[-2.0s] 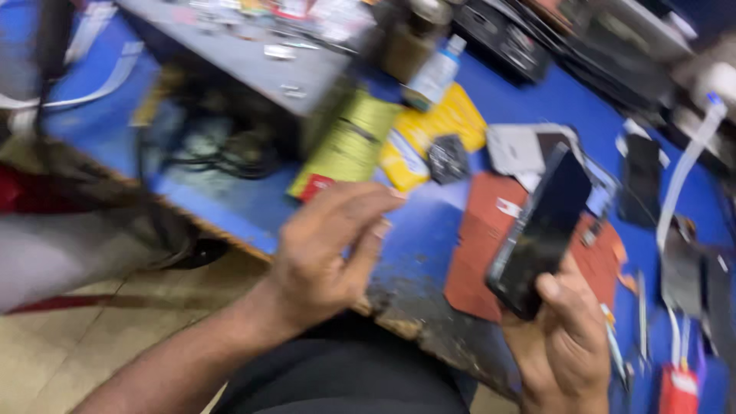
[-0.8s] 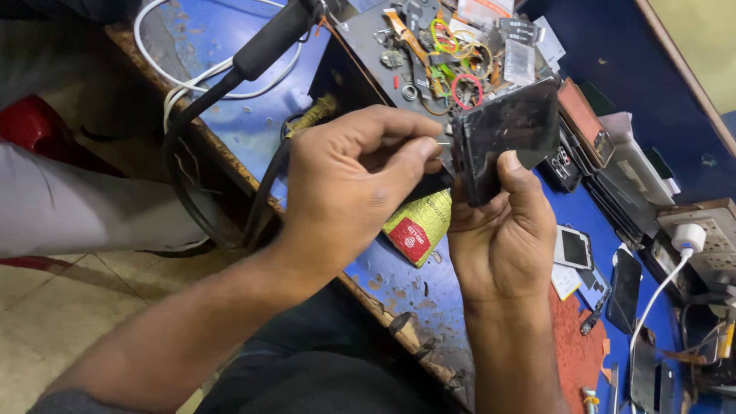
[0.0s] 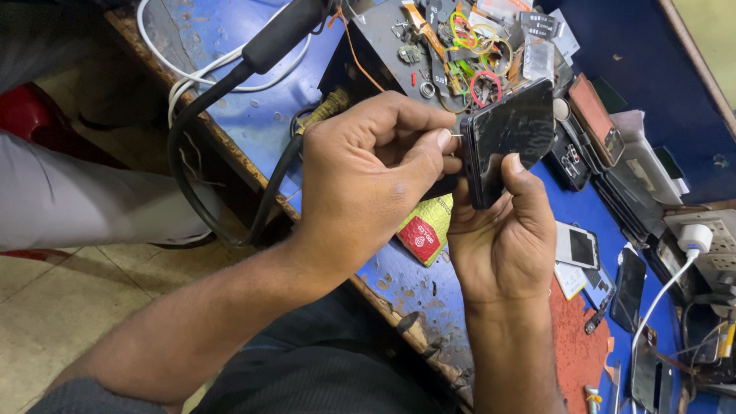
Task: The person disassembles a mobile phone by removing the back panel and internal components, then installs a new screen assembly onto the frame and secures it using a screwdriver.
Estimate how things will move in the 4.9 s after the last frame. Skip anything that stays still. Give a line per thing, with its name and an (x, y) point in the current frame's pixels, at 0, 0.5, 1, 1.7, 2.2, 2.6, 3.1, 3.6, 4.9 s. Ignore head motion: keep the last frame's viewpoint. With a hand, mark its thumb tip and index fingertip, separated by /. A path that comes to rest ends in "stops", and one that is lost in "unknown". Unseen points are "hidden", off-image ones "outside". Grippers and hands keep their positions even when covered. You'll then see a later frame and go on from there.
black smartphone body: (507, 140) (561, 154) (554, 166) (625, 330) outside outside outside outside outside
SIM ejector pin on orange cord: (455, 136) (455, 160) (453, 168) hidden hidden hidden hidden hidden hidden
white SIM tray: (540, 304) (540, 304) (540, 304) (540, 304) (540, 304) (540, 304) (540, 304) (550, 317) hidden
left hand: (448, 134)/(454, 127) (448, 145)/(454, 136) (447, 168)/(462, 133) (509, 289)/(512, 287) (529, 379)/(531, 379) (532, 384)/(533, 381) (545, 376)/(546, 366) (535, 310)/(538, 304) (586, 294)/(592, 290)
right hand: (519, 161)/(499, 146) (520, 183)/(543, 145) (523, 194)/(540, 155) (556, 331)/(613, 320) outside outside outside outside outside

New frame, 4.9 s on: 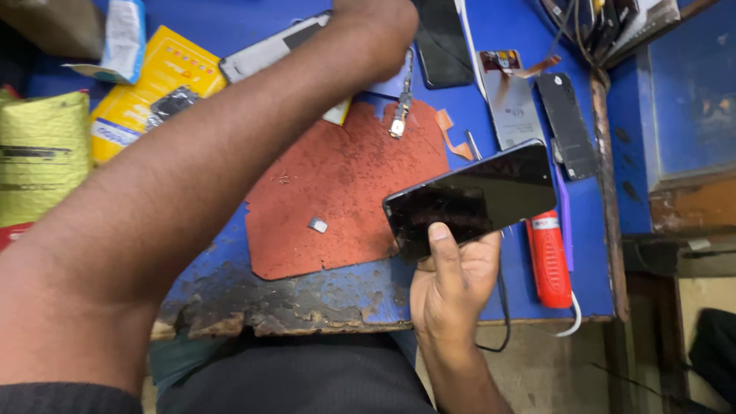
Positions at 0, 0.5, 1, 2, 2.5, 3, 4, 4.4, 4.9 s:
black smartphone body: (471, 201) (395, 174) (300, 183) (280, 198) (278, 204) (285, 221) (297, 261) (281, 248) (294, 249)
black motherboard cover: hidden hidden hidden hidden hidden (260, 178) (285, 207) (268, 191) (279, 206)
grey-white phone battery: hidden hidden hidden hidden hidden (301, 239) (296, 273) (289, 277) (295, 281)
left hand: (389, 51)/(395, 39) (376, 214)/(334, 92) (289, 167)/(241, 117) (245, 167)/(250, 128) (230, 163)/(257, 138) (228, 174)/(277, 149) (240, 198)/(316, 169) (197, 189)/(288, 144) (208, 214)/(302, 158)
right hand: (434, 228)/(470, 189) (383, 241)/(410, 195) (372, 253)/(401, 199) (346, 258)/(371, 235) (340, 263)/(369, 243) (325, 286)/(355, 260) (333, 293)/(338, 290) (341, 276)/(336, 259) (329, 259)/(357, 222)

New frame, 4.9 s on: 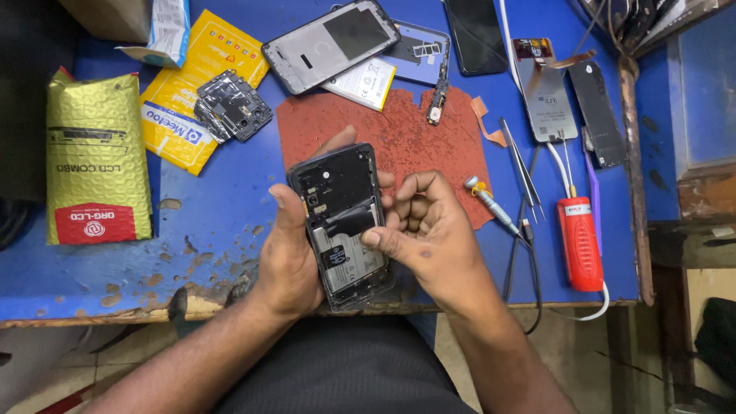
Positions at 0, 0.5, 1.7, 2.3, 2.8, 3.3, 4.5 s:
black smartphone body: (342, 227) (330, 223) (331, 255) (327, 244) (329, 244) (302, 201) (290, 199)
black phone rim frame: (375, 219) (440, 193) (490, 149) stops
black motherboard cover: (333, 182) (316, 175) (368, 164) (386, 166) stops
grey-white phone battery: (350, 256) (340, 250) (329, 273) (325, 265) (325, 267) (313, 227) (324, 228)
narrow black speaker module: (359, 292) (352, 287) (327, 325) (323, 311) (321, 311) hidden (311, 274)
left hand: (273, 188)/(347, 134) (255, 167)/(332, 128) (280, 179)/(354, 167) (271, 171)/(351, 153) (287, 176)/(364, 160) (226, 179)/(296, 117) (214, 157)/(284, 111)
right hand: (371, 236)/(397, 200) (434, 192)/(456, 164) (417, 160)/(422, 154) (398, 212)/(395, 198) (361, 229)/(368, 213) (334, 256)/(348, 219) (355, 227)/(367, 235)

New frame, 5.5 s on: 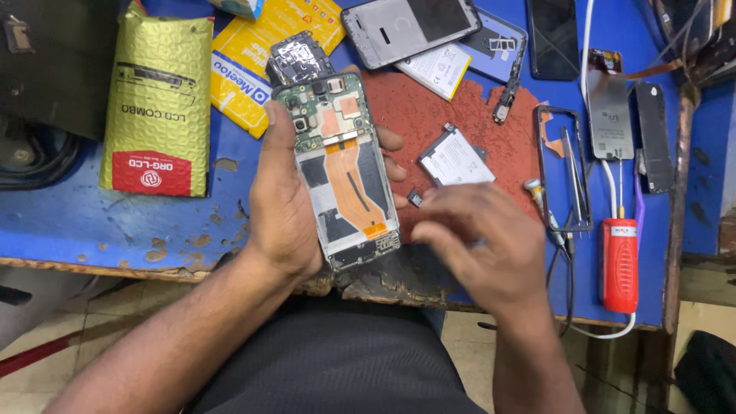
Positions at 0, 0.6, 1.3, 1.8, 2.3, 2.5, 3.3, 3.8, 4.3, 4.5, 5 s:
black smartphone body: (339, 170) (362, 184) (304, 148) (303, 147) (299, 151) (298, 152) (299, 152) (298, 153) (298, 152) (298, 151) (329, 148)
narrow black speaker module: (363, 253) (362, 265) (413, 205) hidden hidden hidden hidden hidden hidden hidden hidden
left hand: (262, 107)/(376, 120) (313, 127)/(396, 154) (214, 86)/(332, 86) (193, 89)/(339, 98) (197, 113)/(330, 100) (193, 113)/(329, 105) (181, 102)/(331, 103) (189, 120)/(331, 111) (186, 135)/(341, 113) (191, 112)/(340, 111) (256, 120)/(345, 92)
right hand: (413, 228)/(430, 208) (379, 280)/(387, 246) (431, 218)/(442, 215) (399, 221)/(414, 206) (382, 216)/(413, 218) (393, 217)/(434, 205) (399, 220)/(418, 200) (394, 220)/(406, 203) (396, 218)/(396, 205) (399, 215)/(397, 203) (353, 256)/(403, 174)

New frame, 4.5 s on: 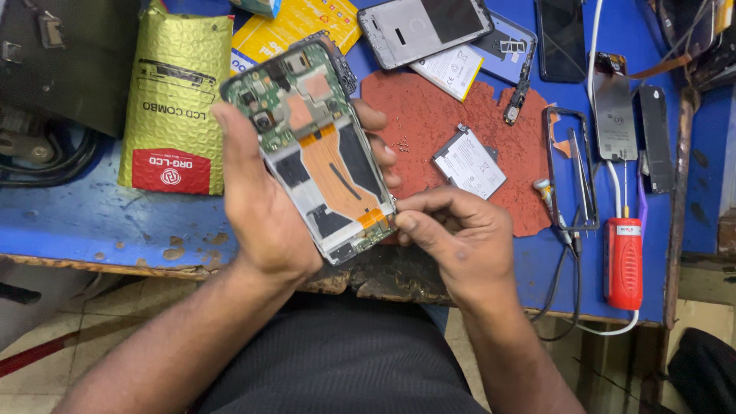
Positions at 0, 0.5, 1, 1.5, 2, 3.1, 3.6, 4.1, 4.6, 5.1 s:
black smartphone body: (311, 153) (341, 150) (379, 139) (408, 128) (421, 114) (451, 164) (443, 178) (428, 227) (498, 193) (464, 190)
cracked black screen panel: hidden hidden hidden (354, 148) (343, 156) (345, 175) (343, 186) (337, 236) hidden hidden
left hand: (206, 113)/(353, 113) (272, 121)/(357, 94) (396, 193)/(313, 59) (362, 168)/(297, 56) (349, 183)/(278, 37) (330, 180)/(303, 101) (332, 183)/(315, 107) (347, 171)/(340, 158) (258, 134)/(271, 81) (365, 261)/(343, 127)
right hand: (406, 217)/(404, 205) (361, 257)/(414, 177) (432, 247)/(421, 180) (436, 230)/(436, 176) (419, 232)/(450, 174) (475, 196)/(472, 177) (461, 201)/(455, 173) (464, 206)/(449, 185) (520, 180)/(518, 140) (449, 210)/(480, 185)

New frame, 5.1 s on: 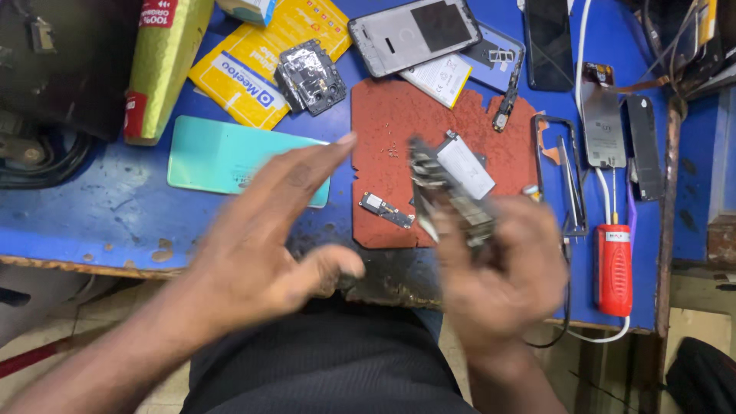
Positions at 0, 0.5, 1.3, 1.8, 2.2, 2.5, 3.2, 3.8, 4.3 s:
black smartphone body: (451, 198) (316, 199) (332, 197) (308, 180) (299, 168) (315, 174) (344, 176) (332, 173) (295, 143)
silver-white backlight sheet: hidden (316, 202) (341, 274) (410, 274) (349, 286) (352, 294) (399, 287) (393, 296) (455, 294)
left hand: (358, 263)/(337, 138) (236, 139)/(351, 139) (260, 142)/(364, 153) (227, 114)/(336, 121) (226, 132)/(330, 125) (266, 148)/(310, 84) (383, 186)/(325, 75) (360, 172)/(308, 62) (315, 121)/(257, 23)
right hand: (438, 216)/(466, 193) (388, 245)/(404, 215) (366, 268)/(378, 264) (461, 250)/(475, 239) (348, 307)/(369, 206) (339, 281)/(353, 269) (388, 266)/(391, 257) (386, 277)/(390, 264) (455, 264)/(461, 253)

